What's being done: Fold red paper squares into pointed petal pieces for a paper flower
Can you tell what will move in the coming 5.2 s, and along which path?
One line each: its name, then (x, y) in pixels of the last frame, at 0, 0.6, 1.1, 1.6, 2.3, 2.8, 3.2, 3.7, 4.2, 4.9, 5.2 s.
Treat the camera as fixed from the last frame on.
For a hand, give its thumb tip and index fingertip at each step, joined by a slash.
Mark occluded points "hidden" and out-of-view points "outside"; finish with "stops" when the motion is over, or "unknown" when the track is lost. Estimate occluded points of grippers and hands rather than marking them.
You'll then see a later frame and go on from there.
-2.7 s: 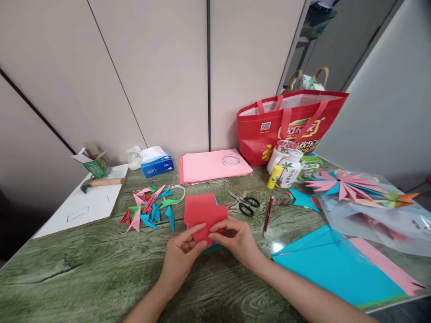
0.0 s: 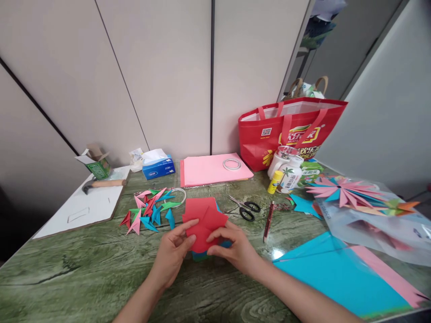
left hand: (198, 236)/(198, 221) (209, 248)/(206, 225) (204, 241)/(200, 221) (205, 241)/(200, 220) (206, 243)/(201, 221) (208, 244)/(202, 223) (205, 242)/(200, 220) (203, 245)/(203, 225) (192, 231)/(193, 215) (193, 230)/(195, 219) (196, 233)/(196, 219)
right hand: (206, 253)/(208, 244) (209, 240)/(217, 241) (209, 241)/(208, 236) (210, 239)/(208, 236) (210, 238)/(209, 237) (208, 247)/(211, 239) (216, 237)/(216, 231) (224, 217)/(222, 217) (216, 232)/(213, 230) (217, 238)/(208, 235) (213, 252)/(206, 241)

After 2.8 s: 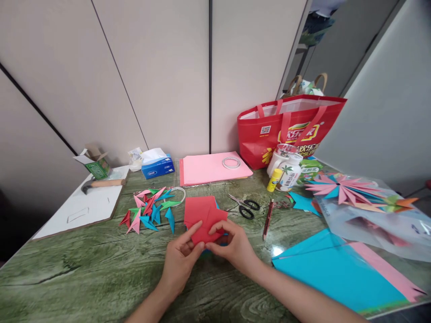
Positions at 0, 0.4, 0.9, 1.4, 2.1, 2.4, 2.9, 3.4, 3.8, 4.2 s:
folded red paper piece: (207, 227) (205, 226) (208, 234) (208, 231) (201, 232) (200, 233) (200, 233) (203, 230) stops
left hand: (207, 243)/(202, 222) (204, 240)/(199, 219) (202, 243)/(202, 224) (191, 229)/(192, 214) (193, 229)/(194, 218) (195, 232)/(196, 218) (197, 235)/(196, 216) (204, 241)/(202, 221) (208, 245)/(203, 221) (207, 246)/(202, 221)
right hand: (207, 245)/(211, 238) (215, 236)/(215, 229) (223, 216)/(222, 215) (216, 230)/(212, 228) (216, 236)/(207, 233) (212, 250)/(205, 240) (207, 254)/(203, 246) (209, 238)/(217, 233) (209, 239)/(212, 237) (210, 238)/(209, 234)

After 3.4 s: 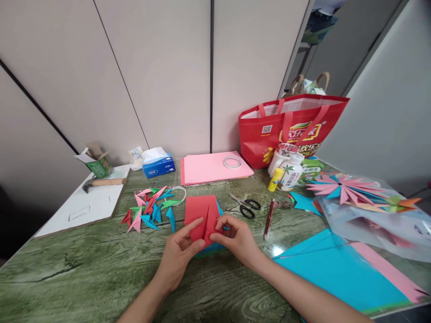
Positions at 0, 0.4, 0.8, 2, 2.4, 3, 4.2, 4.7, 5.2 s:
right hand: (210, 237)/(218, 232) (210, 238)/(213, 236) (211, 237)/(210, 233) (210, 239)/(210, 232) (210, 239)/(210, 232) (211, 238)/(214, 234) (216, 235)/(214, 217) (217, 230)/(217, 227) (214, 232)/(213, 229)

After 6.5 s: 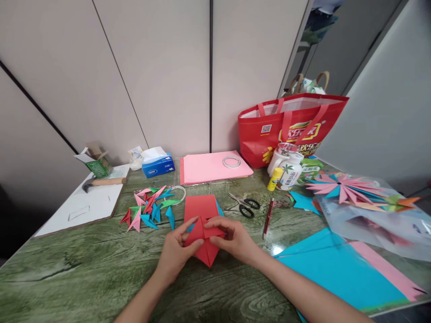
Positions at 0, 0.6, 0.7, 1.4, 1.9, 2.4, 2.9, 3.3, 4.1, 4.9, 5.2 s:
folded red paper piece: (205, 241) (208, 227) (210, 229) (210, 228) (205, 229) (206, 231) (204, 228) (202, 225) (205, 226) (205, 230) (206, 226)
left hand: (206, 240)/(197, 217) (206, 235)/(206, 245) (207, 237)/(206, 247) (204, 236)/(203, 243) (200, 231)/(198, 229) (201, 234)/(200, 217) (201, 233)/(199, 215) (197, 231)/(196, 214) (202, 238)/(203, 218) (201, 238)/(205, 228) (202, 238)/(200, 234)
right hand: (212, 240)/(205, 230) (211, 234)/(213, 231) (211, 237)/(209, 234) (212, 236)/(207, 225) (212, 228)/(207, 223) (209, 235)/(209, 226) (211, 234)/(213, 228) (214, 241)/(206, 226) (210, 242)/(213, 241) (209, 241)/(207, 235) (210, 234)/(208, 227)

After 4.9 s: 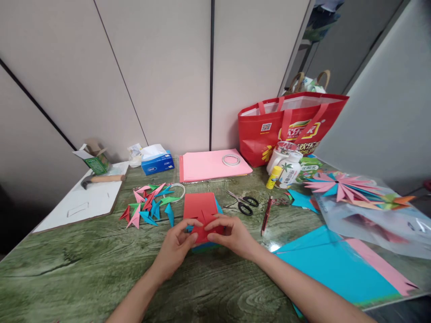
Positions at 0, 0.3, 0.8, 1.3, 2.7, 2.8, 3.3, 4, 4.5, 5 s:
left hand: (200, 234)/(204, 225) (201, 235)/(199, 230) (199, 232)/(198, 233) (199, 231)/(196, 232) (203, 234)/(196, 228) (206, 237)/(199, 225) (209, 241)/(204, 240) (208, 241)/(206, 236) (206, 236)/(201, 232) (208, 238)/(206, 230)
right hand: (208, 237)/(205, 232) (209, 231)/(207, 224) (209, 229)/(207, 226) (208, 228)/(207, 226) (210, 230)/(208, 227) (210, 231)/(208, 228) (208, 239)/(206, 231) (207, 241)/(206, 229) (209, 233)/(218, 219) (209, 233)/(209, 225)

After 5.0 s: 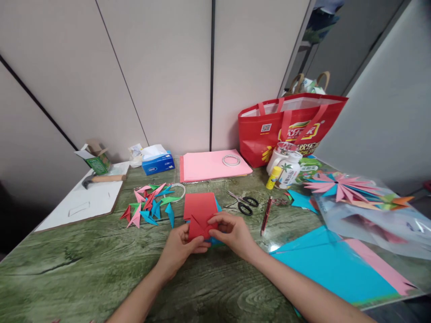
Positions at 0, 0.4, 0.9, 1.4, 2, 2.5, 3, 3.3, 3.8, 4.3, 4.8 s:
folded red paper piece: (201, 227) (201, 227) (202, 228) (203, 225) (203, 234) (208, 233) (210, 237) (211, 239) (209, 237) (204, 243) (204, 243)
left hand: (208, 237)/(206, 230) (207, 237)/(207, 234) (207, 238)/(208, 234) (206, 237)/(208, 232) (207, 247)/(208, 243) (202, 230)/(205, 235) (203, 231)/(201, 240) (200, 229)/(197, 241) (207, 235)/(208, 247) stops
right hand: (209, 232)/(209, 225) (209, 233)/(206, 225) (208, 237)/(207, 225) (212, 235)/(216, 214) (209, 234)/(210, 217) (212, 229)/(208, 215) (209, 229)/(208, 222) (210, 230)/(209, 223) (209, 228)/(213, 222) (210, 237)/(206, 238) (207, 238)/(207, 233)

